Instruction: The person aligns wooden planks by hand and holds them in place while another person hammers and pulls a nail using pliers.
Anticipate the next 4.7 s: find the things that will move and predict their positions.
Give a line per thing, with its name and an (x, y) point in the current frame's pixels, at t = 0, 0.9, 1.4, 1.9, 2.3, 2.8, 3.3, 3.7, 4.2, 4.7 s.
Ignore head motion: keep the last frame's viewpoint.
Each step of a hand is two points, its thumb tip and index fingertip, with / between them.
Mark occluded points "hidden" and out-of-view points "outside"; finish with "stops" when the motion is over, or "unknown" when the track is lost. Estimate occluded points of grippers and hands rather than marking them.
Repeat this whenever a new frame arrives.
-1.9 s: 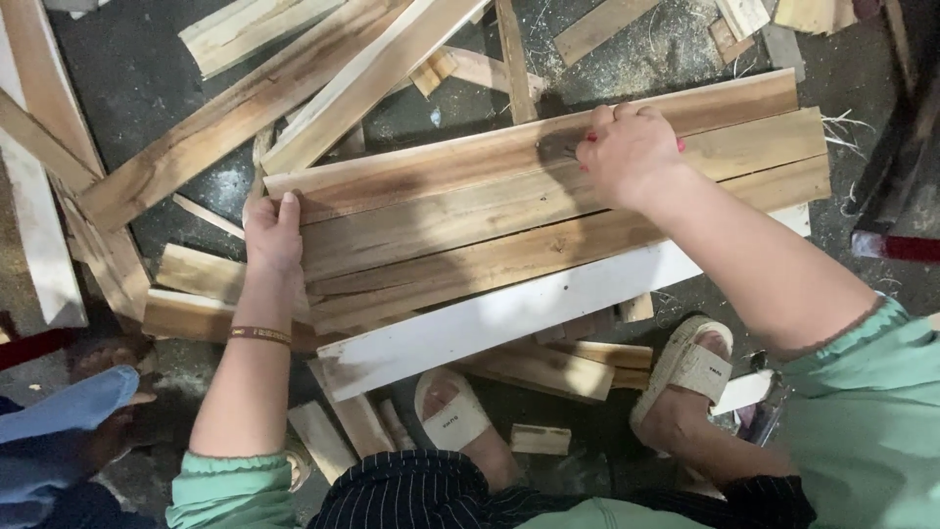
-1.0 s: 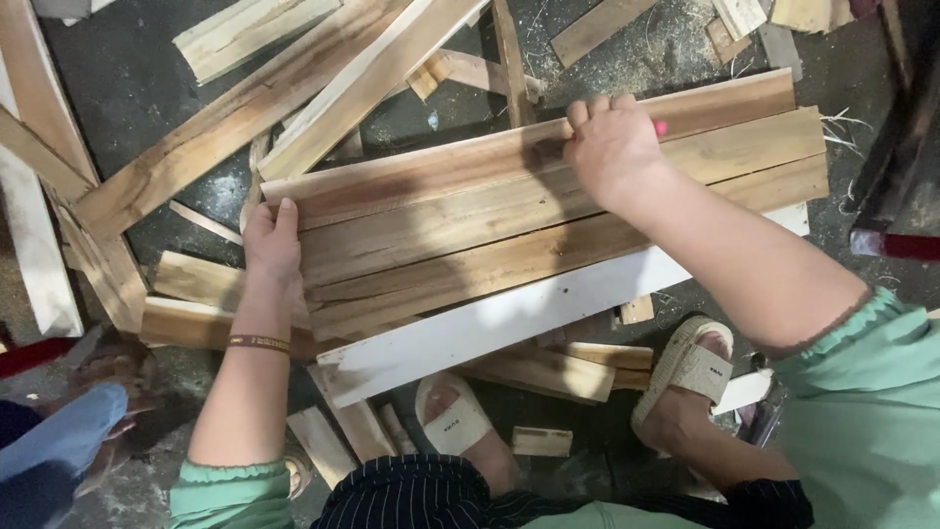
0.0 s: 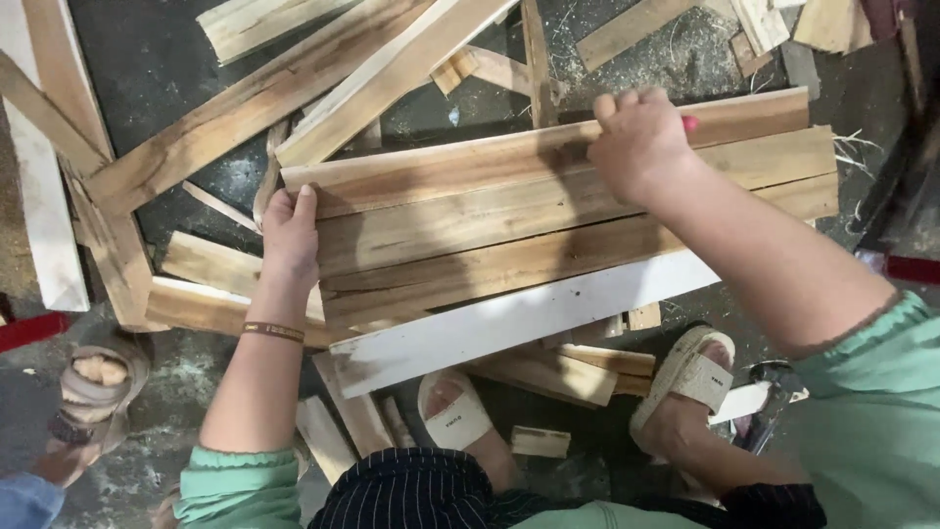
right hand: (634, 178)/(629, 151) (599, 180)/(617, 150) (603, 160)/(602, 160) (633, 173)/(606, 155) (622, 173)/(604, 160) (613, 162)/(593, 149) (617, 168)/(599, 140) (606, 156)/(604, 162) (598, 151)/(600, 159) (615, 182)/(609, 162)

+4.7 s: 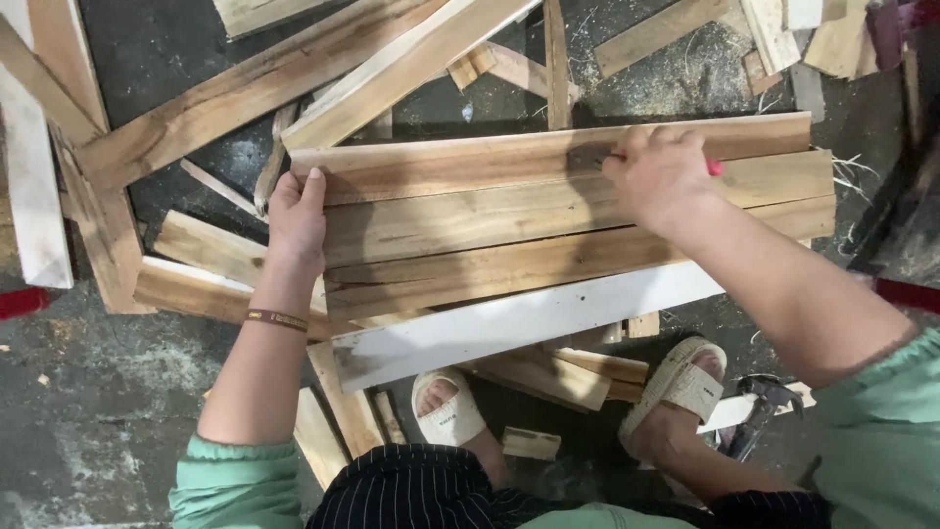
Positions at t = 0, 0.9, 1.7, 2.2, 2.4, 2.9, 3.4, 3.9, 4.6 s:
red-handled pliers: (643, 163) (610, 202) (599, 193) (597, 206) (595, 207) (595, 208) (625, 219) (648, 183) (639, 162)
left hand: (312, 173)/(320, 173) (313, 180)/(299, 175) (318, 179)/(322, 187) stops
right hand: (629, 190)/(623, 170) (611, 224)/(625, 212) (595, 211)/(609, 207) (583, 221)/(596, 209) (578, 222)/(594, 211) (574, 226)/(587, 218) (617, 263)/(633, 248) (653, 222)/(656, 206) (643, 198)/(638, 176)

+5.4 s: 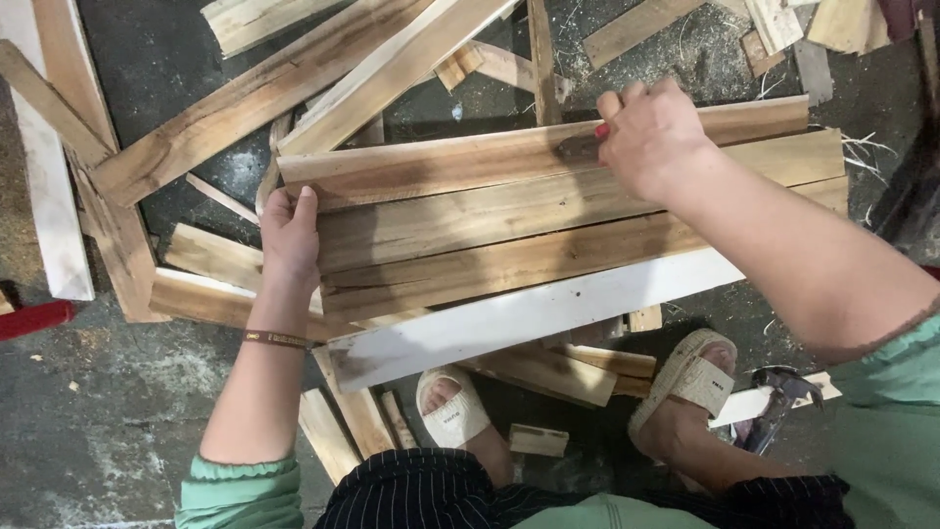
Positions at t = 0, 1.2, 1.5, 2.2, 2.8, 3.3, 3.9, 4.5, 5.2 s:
red-handled pliers: (605, 141) (615, 160) (617, 161) (617, 165) (613, 156) (613, 146) (610, 145) (606, 137) (605, 132)
right hand: (637, 174)/(621, 155) (635, 198)/(634, 181) (632, 203)/(631, 188) (629, 208)/(636, 194) (630, 199)/(634, 183) (622, 183)/(621, 160) (645, 167)/(625, 153) (625, 161)/(626, 151) (617, 159)/(623, 160)

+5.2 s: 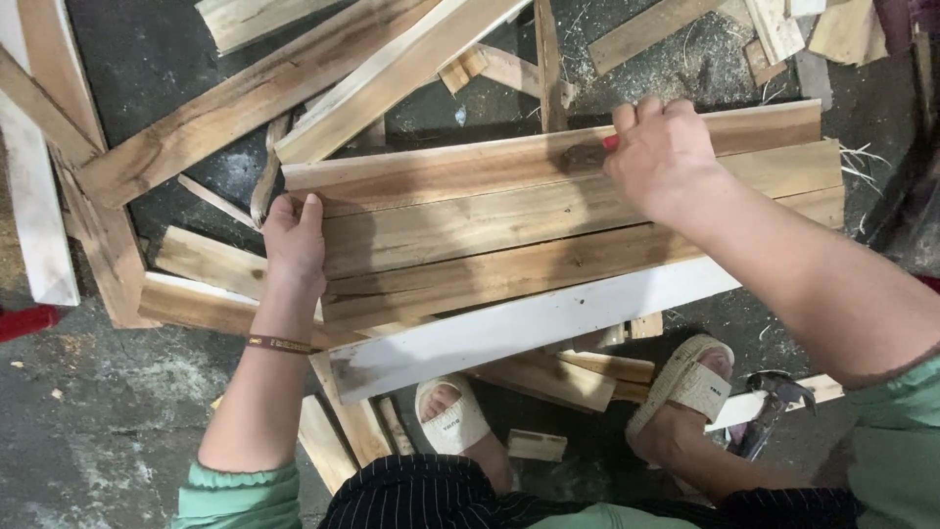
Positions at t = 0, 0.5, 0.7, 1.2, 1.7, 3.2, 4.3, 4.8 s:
red-handled pliers: (614, 147) (613, 151) (610, 146) (603, 142) (616, 143) (605, 208) (622, 251) (620, 251)
left hand: (311, 196)/(312, 208) (306, 192)/(309, 205) (305, 191)/(309, 200) (304, 191)/(300, 214) (307, 194)/(311, 209) (506, 219)/(502, 175) (488, 186)/(454, 159) (491, 172)/(452, 162)
right hand: (626, 174)/(631, 174) (635, 177)/(641, 153) (646, 180)/(629, 166) (639, 166)/(635, 143) (674, 170)/(648, 164) (600, 230)/(619, 191) (612, 273)/(634, 235) (609, 275)/(630, 237)

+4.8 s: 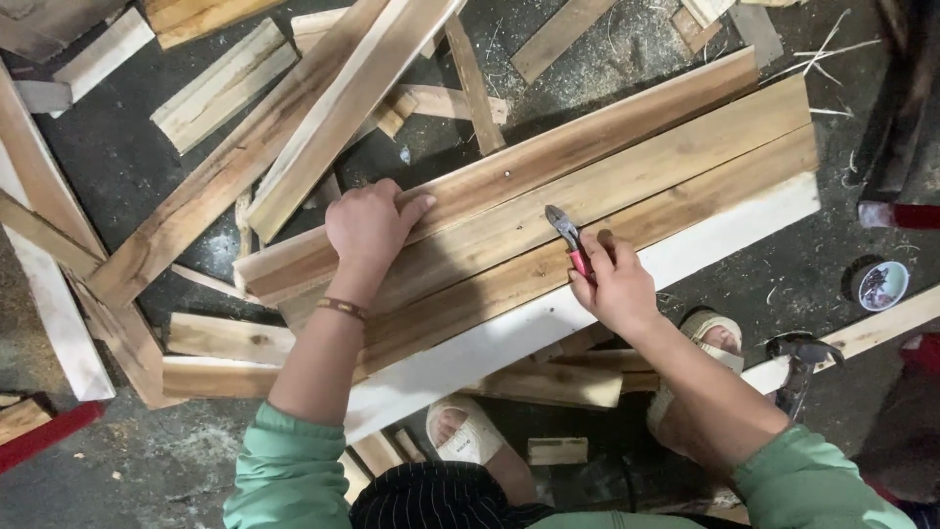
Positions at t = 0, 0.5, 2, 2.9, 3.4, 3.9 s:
red-handled pliers: (577, 251) (572, 259) (602, 278) (794, 314) (797, 308) (798, 307)
long plank with pale edges and a yellowish end: (369, 93) (362, 87) (380, 90) (470, 111) (467, 114) (462, 126)
left hand: (429, 205)/(393, 203) (342, 152)/(323, 137) (286, 197)/(282, 131) (388, 229)/(344, 177) (365, 168)/(336, 168) (380, 159)/(336, 178)
right hand: (572, 276)/(584, 235) (570, 279)/(574, 244) (588, 296)/(594, 260) (779, 328)/(783, 288) (782, 319)/(793, 287) (786, 321)/(792, 291)

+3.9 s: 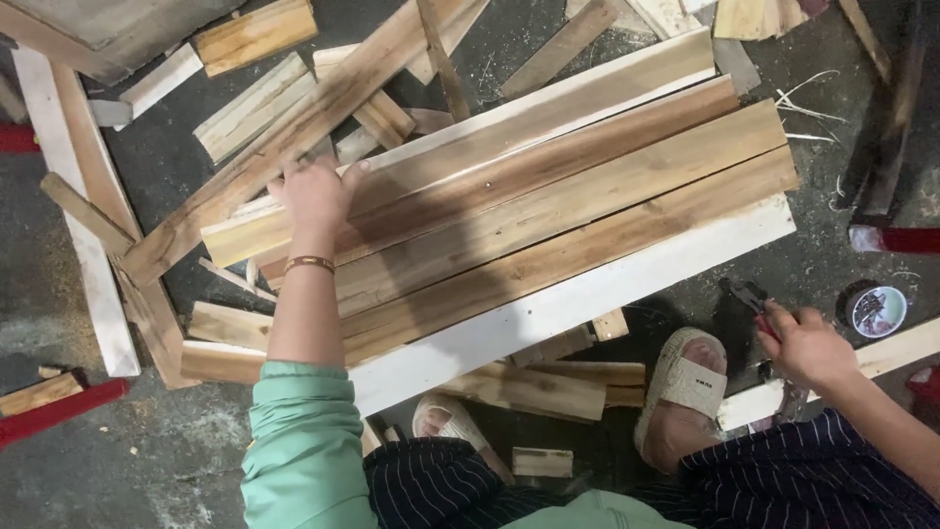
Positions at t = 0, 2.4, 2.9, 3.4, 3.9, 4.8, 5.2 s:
red-handled pliers: (761, 312) (783, 305) stops
long plank with pale edges and a yellowish end: (466, 144) (469, 142) (473, 139) (476, 136) (482, 132) (485, 138) (478, 139)
left hand: (369, 160)/(334, 176) (362, 161)/(338, 162) (367, 168)/(344, 172) (401, 176)/(363, 157) (470, 156)/(433, 120) (492, 158)/(471, 118) (499, 146)/(475, 107)

